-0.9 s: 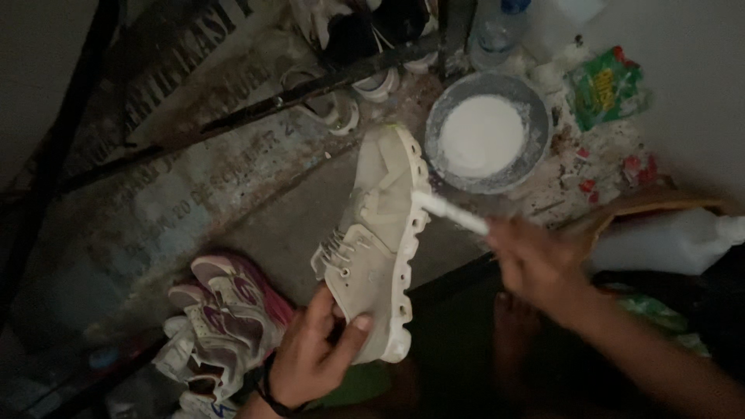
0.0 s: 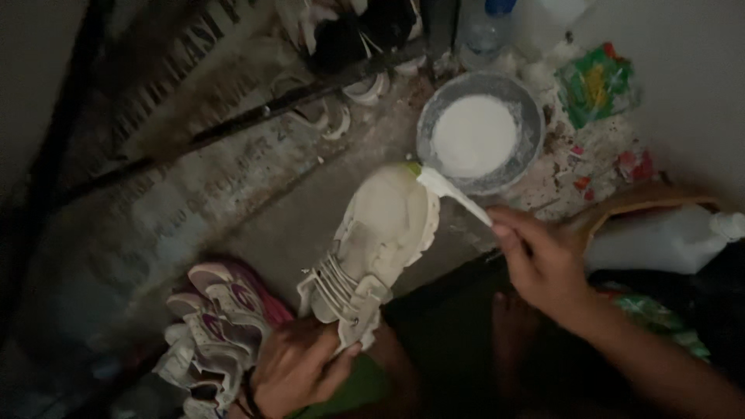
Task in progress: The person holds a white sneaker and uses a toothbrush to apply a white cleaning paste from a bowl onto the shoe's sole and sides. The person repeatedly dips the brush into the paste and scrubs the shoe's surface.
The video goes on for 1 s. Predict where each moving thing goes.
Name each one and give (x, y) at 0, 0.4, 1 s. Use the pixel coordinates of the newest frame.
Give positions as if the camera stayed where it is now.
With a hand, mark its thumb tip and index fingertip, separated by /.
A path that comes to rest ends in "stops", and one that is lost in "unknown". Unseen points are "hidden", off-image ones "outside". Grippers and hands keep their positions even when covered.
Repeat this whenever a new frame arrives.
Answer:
white toothbrush: (459, 197) (457, 201) (487, 147)
left hand: (355, 354)/(347, 350) (339, 360)/(329, 367) (337, 332)/(323, 297)
right hand: (501, 242)/(492, 217) (503, 240)/(490, 220) (501, 176)/(496, 154)

